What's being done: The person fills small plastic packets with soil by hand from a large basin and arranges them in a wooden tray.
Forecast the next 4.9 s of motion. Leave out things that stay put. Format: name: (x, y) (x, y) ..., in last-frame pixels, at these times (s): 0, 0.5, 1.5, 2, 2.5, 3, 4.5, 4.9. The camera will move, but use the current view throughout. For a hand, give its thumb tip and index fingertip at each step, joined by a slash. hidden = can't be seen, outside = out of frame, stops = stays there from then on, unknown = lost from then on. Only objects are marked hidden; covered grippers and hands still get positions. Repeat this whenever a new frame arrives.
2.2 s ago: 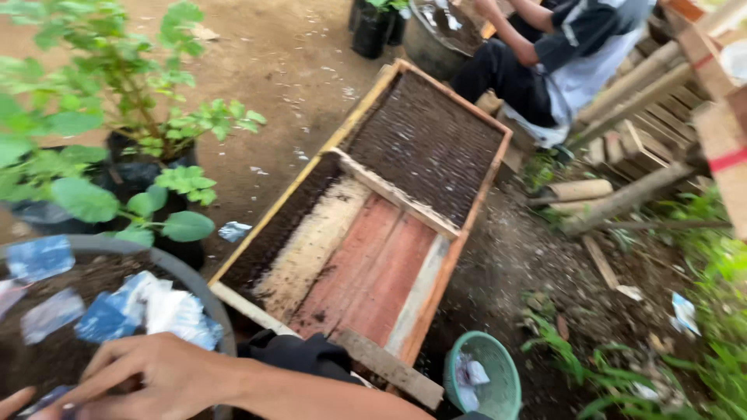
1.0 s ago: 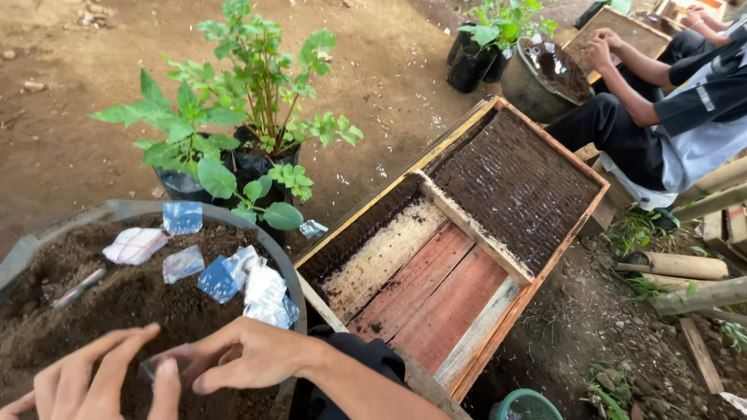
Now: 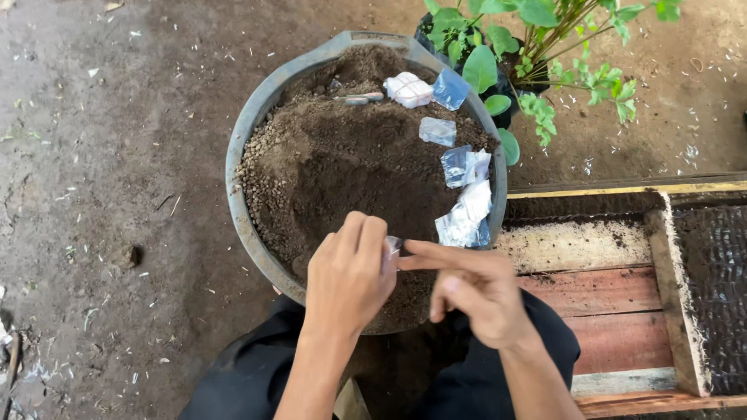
small clear purplish plastic packet: (392, 249) (268, 255) (395, 249) (396, 245) (387, 249) (390, 252) (386, 249) (366, 240)
left hand: (381, 235)/(379, 244) (278, 231)/(267, 237) (415, 242)/(403, 242) (414, 247)/(395, 246) (406, 245)/(389, 245) (411, 247)/(394, 248) (399, 251)/(393, 240) (313, 219)/(367, 227)
right hand: (441, 278)/(414, 246) (311, 260)/(303, 233) (450, 104)/(470, 166) (420, 113)/(429, 179) (425, 130)/(415, 195) (425, 139)/(432, 206) (447, 140)/(465, 192) (440, 146)/(458, 200)

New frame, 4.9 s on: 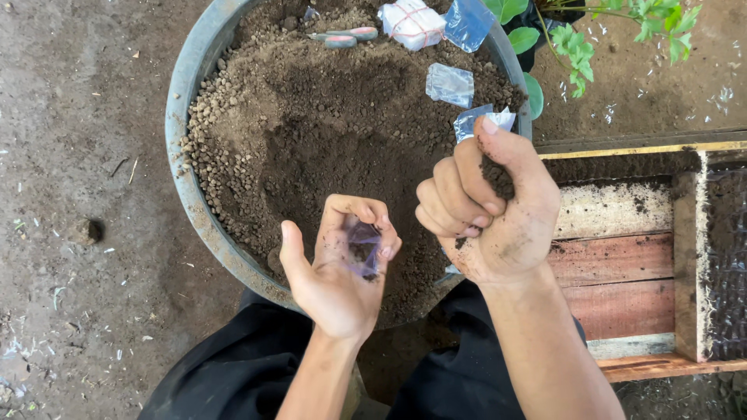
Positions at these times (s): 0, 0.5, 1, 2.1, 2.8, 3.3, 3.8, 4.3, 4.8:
small clear purplish plastic packet: (363, 247) (386, 252) (382, 254) (377, 256) (372, 252) (371, 252) (360, 244) (359, 230) (363, 262)
left hand: (291, 221)/(364, 227) (324, 239)/(390, 215) (324, 250)/(387, 209) (321, 268)/(369, 205) (316, 271)/(364, 205) (290, 255)/(348, 201) (304, 225)/(356, 199) (335, 197)/(371, 224) (302, 208)/(373, 253)
right hand: (477, 126)/(499, 209) (509, 144)/(453, 257) (492, 159)/(458, 274) (486, 192)/(451, 272) (461, 208)/(436, 262) (406, 282)/(391, 258) (371, 262)/(376, 249) (370, 253)/(369, 236) (366, 254)/(328, 179)

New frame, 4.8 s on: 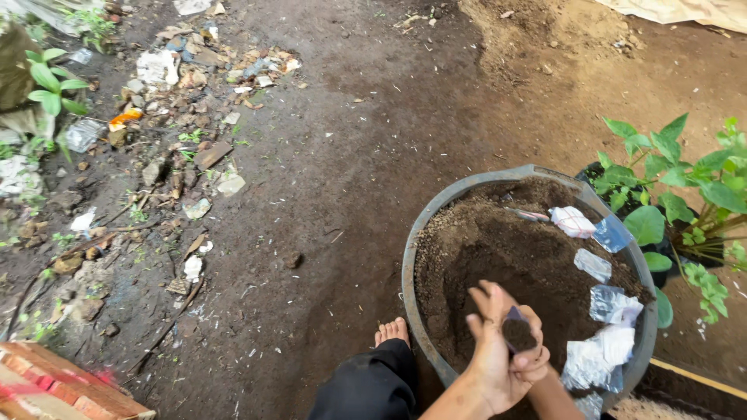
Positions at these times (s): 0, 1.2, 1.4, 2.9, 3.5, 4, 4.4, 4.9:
small clear purplish plastic packet: (518, 331) (517, 344) (515, 335) (608, 338) (635, 391) (617, 384) stops
left hand: (490, 285)/(529, 327) (506, 304)/(523, 343) (496, 300)/(521, 339) (487, 296)/(525, 308) (536, 311)/(497, 283) (529, 306)/(495, 285) (528, 304)/(494, 282) (513, 299)/(488, 284)
right hand: (502, 344)/(488, 285) (599, 270)/(571, 318) (604, 275)/(572, 323) (597, 337)/(602, 326) (625, 383)/(628, 388) (644, 384)/(623, 377) (651, 392)/(623, 381) (649, 395)/(624, 376)

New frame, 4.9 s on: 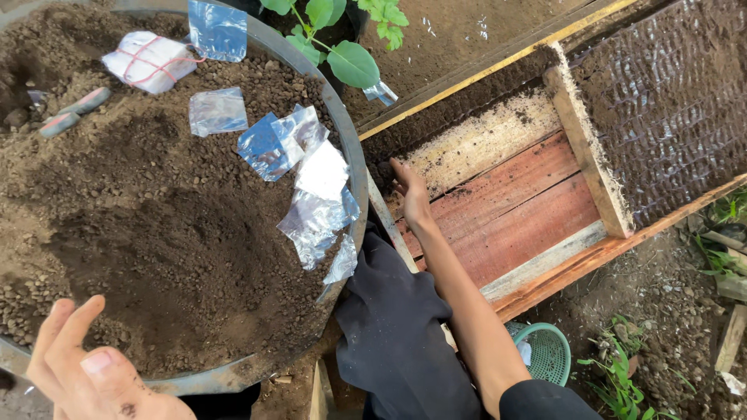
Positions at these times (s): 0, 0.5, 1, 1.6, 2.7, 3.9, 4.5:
small clear bluish plastic packet: (265, 147) (265, 147) (265, 147) (174, 233) (71, 280) (96, 256) (96, 264)
left hand: (90, 347)/(97, 305) (67, 367)/(95, 307) (117, 299)/(66, 286) (44, 294)/(67, 213) (7, 281)/(53, 247) (47, 301)/outside (47, 301)/outside
right hand: (408, 165)/(390, 157) (400, 161)/(389, 155) (324, 138)/(321, 120) (156, 218)/(179, 209) (80, 319)/(63, 250) (126, 250)/(118, 236) (154, 258)/(144, 238)

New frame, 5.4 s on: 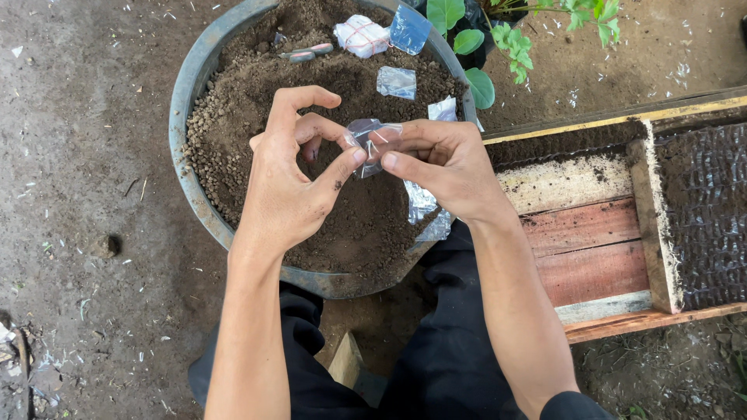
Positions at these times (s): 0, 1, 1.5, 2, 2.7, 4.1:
small clear bluish plastic packet: (372, 145) (339, 152) (321, 156) (244, 127) (355, 221) (375, 224)
left hand: (360, 152)/(333, 107) (344, 147)/(354, 147) (340, 164)/(328, 150) (296, 120)/(265, 114) (370, 229)/(354, 212) (384, 234)/(373, 217)
right hand: (385, 159)/(375, 136) (374, 199)/(355, 198) (326, 182)/(322, 187) (314, 225)/(331, 212) (386, 95)/(401, 158) (388, 122)/(402, 179)

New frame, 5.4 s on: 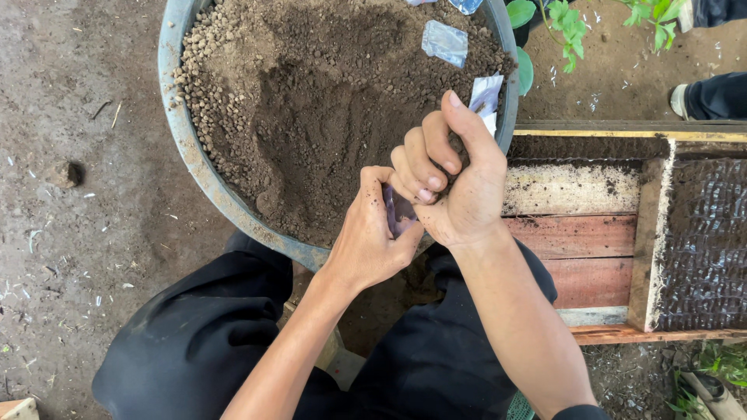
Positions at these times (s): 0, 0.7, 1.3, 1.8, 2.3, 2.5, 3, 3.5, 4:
small clear bluish plastic packet: (398, 210) (395, 212) (396, 213) (394, 212) (393, 211) (393, 209) (369, 192) (373, 165) (342, 182)
left hand: (405, 228)/(397, 190) (410, 217)/(393, 196) (410, 230)/(392, 194) (396, 228)/(390, 196) (400, 228)/(387, 191) (401, 229)/(388, 189) (384, 210)/(358, 163) (360, 197)/(358, 161) (312, 142)/(352, 175)
right hand: (456, 95)/(455, 169) (452, 104)/(463, 177) (458, 94)/(454, 175) (456, 100)/(457, 184) (454, 108)/(448, 175) (451, 115)/(444, 174) (391, 184)/(375, 174) (376, 160)/(385, 159) (391, 128)/(379, 106)

